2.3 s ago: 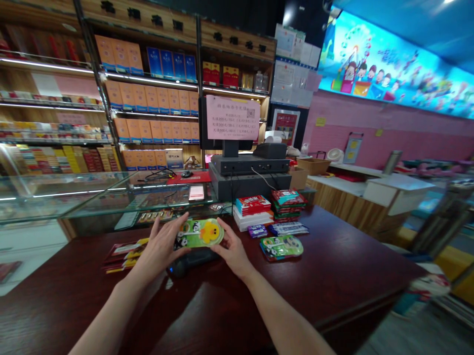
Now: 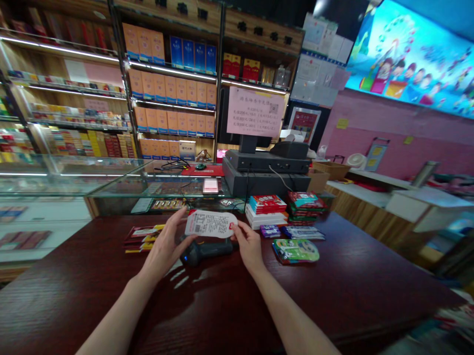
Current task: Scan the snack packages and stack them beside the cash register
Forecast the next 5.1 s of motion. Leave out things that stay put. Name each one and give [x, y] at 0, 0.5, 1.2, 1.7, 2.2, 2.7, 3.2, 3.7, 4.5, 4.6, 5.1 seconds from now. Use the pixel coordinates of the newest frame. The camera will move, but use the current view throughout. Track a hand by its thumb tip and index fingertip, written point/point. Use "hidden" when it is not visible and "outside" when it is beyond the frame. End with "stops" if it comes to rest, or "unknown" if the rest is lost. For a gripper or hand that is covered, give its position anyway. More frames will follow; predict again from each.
green oval snack pack with yellow cartoon: [211, 224] [208, 229] [188, 220] [183, 218] [183, 220] [186, 222] [186, 223] [186, 221] [199, 225] [202, 227] [215, 233]
left hand: [192, 234]/[184, 208] [195, 241]/[193, 214] [181, 233]/[170, 211] [176, 231]/[165, 209] [175, 233]/[166, 211] [178, 235]/[172, 212] [179, 235]/[173, 212] [180, 234]/[172, 211] [188, 238]/[181, 215] [192, 239]/[186, 217] [201, 242]/[198, 214]
right hand: [234, 226]/[230, 223] [231, 228]/[227, 224] [212, 263]/[210, 233] [209, 260]/[201, 235] [216, 259]/[205, 236] [218, 261]/[207, 233] [217, 264]/[206, 234] [218, 264]/[206, 236] [231, 234]/[225, 230] [234, 229]/[230, 222] [234, 228]/[231, 220]

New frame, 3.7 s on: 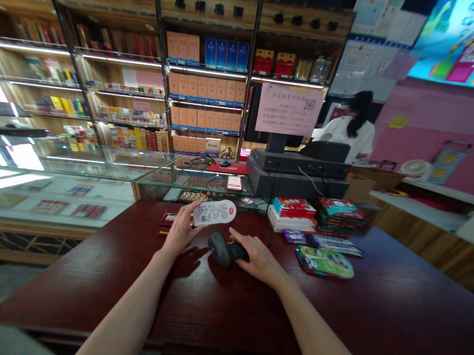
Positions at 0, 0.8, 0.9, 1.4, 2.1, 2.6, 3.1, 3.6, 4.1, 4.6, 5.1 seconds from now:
green oval snack pack with yellow cartoon: [214, 212] [224, 217] [227, 218] [237, 225] [266, 227] [305, 232] [326, 248] [328, 256] stops
left hand: [206, 224]/[201, 201] [213, 228]/[209, 206] [216, 230]/[213, 208] [225, 233]/[224, 207] [248, 224]/[245, 223] [281, 234]/[281, 235] [303, 250]/[306, 248] [302, 259]/[309, 251] [302, 261]/[310, 251] [295, 252]/[304, 244] [259, 228]/[260, 221]
right hand: [239, 258]/[230, 229] [254, 232]/[247, 227] [257, 227]/[254, 219] [258, 226]/[255, 218] [292, 231]/[287, 224] [331, 244]/[325, 235] [359, 259]/[347, 244] [361, 267]/[351, 252] [359, 268]/[350, 252] [356, 263]/[344, 246] [306, 243]/[297, 229]

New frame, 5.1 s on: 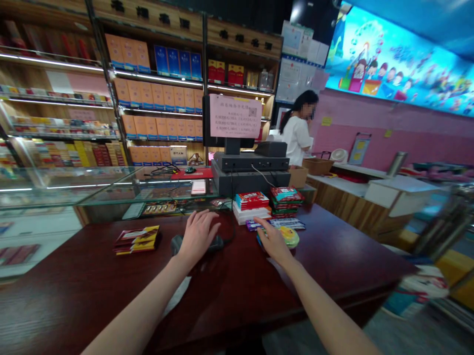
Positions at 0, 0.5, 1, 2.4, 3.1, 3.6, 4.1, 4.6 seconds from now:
red and yellow snack packet: [138, 237] [138, 237] [138, 237] [161, 227] [186, 217] [195, 216] stops
left hand: [217, 224]/[218, 218] [167, 225]/[169, 219] [134, 228]/[133, 224] [136, 233]/[141, 225] [163, 228]/[167, 213] [176, 221]/[177, 208] [179, 224]/[177, 204] [181, 225]/[181, 204]
right hand: [259, 228]/[252, 218] [221, 228]/[215, 219] [192, 225]/[186, 219] [173, 238]/[168, 214] [200, 227]/[198, 204] [206, 226]/[210, 207] [212, 209]/[211, 218] [210, 210]/[211, 221]

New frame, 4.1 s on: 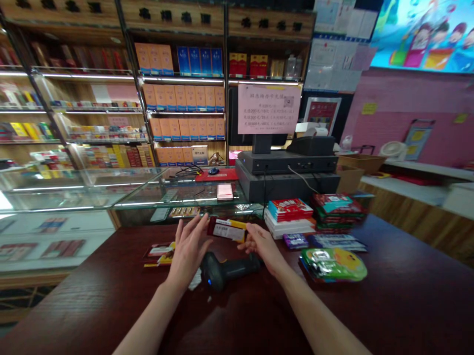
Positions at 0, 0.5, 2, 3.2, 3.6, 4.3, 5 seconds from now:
black handheld barcode scanner: [224, 270] [224, 270] [222, 260] [223, 254] [217, 270] stops
red and yellow snack packet: [227, 230] [226, 235] [192, 226] [193, 228] [196, 226] [215, 229] [224, 234]
left hand: [208, 238]/[206, 216] [210, 240]/[211, 217] [188, 236]/[182, 218] [189, 237]/[183, 218] [189, 236]/[183, 217] [198, 238]/[193, 218] [202, 239]/[202, 219]
right hand: [247, 223]/[244, 233] [244, 224]/[245, 236] [238, 268]/[223, 240] [238, 266]/[226, 234] [234, 279]/[218, 249] [240, 243]/[236, 236] [238, 242]/[235, 224]

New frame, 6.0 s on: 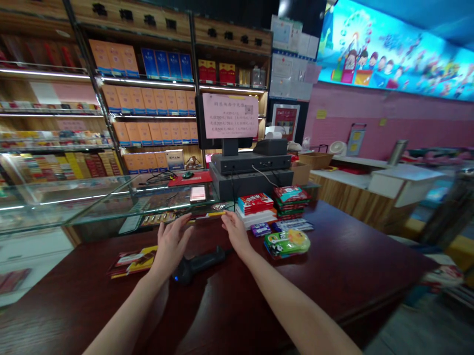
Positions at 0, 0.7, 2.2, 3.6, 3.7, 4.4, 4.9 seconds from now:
red and yellow snack packet: [207, 216] [249, 202] [255, 200] stops
left hand: [190, 227]/[190, 216] [237, 220]/[235, 208] [248, 215]/[247, 201] [212, 219]/[211, 208] [202, 221]/[202, 210] [152, 250]/[150, 236] [138, 275]/[144, 243]
right hand: [223, 215]/[222, 213] [264, 204]/[261, 201] [269, 203]/[267, 193] [251, 211]/[246, 198] [246, 214]/[240, 200] [214, 228]/[206, 216] [198, 238]/[191, 235]

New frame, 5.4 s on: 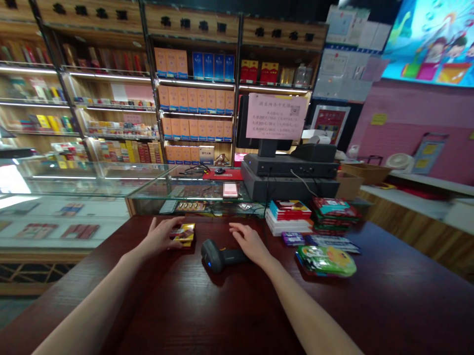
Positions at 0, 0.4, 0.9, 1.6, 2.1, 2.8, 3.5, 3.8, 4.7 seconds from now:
red and yellow snack packet: [179, 233] [199, 221] [227, 227] [232, 225] [232, 223] [228, 225] stops
left hand: [180, 242]/[184, 221] [200, 231]/[204, 207] [226, 237]/[233, 210] [230, 237]/[229, 208] [217, 229]/[213, 209] [211, 226]/[212, 223] [211, 224]/[212, 214] [212, 227]/[213, 213] [215, 235]/[212, 212]
right hand: [235, 232]/[228, 225] [240, 233]/[237, 216] [237, 244]/[242, 214] [240, 239]/[245, 214] [241, 237]/[247, 215] [245, 226]/[246, 219] [240, 238]/[245, 215] stops

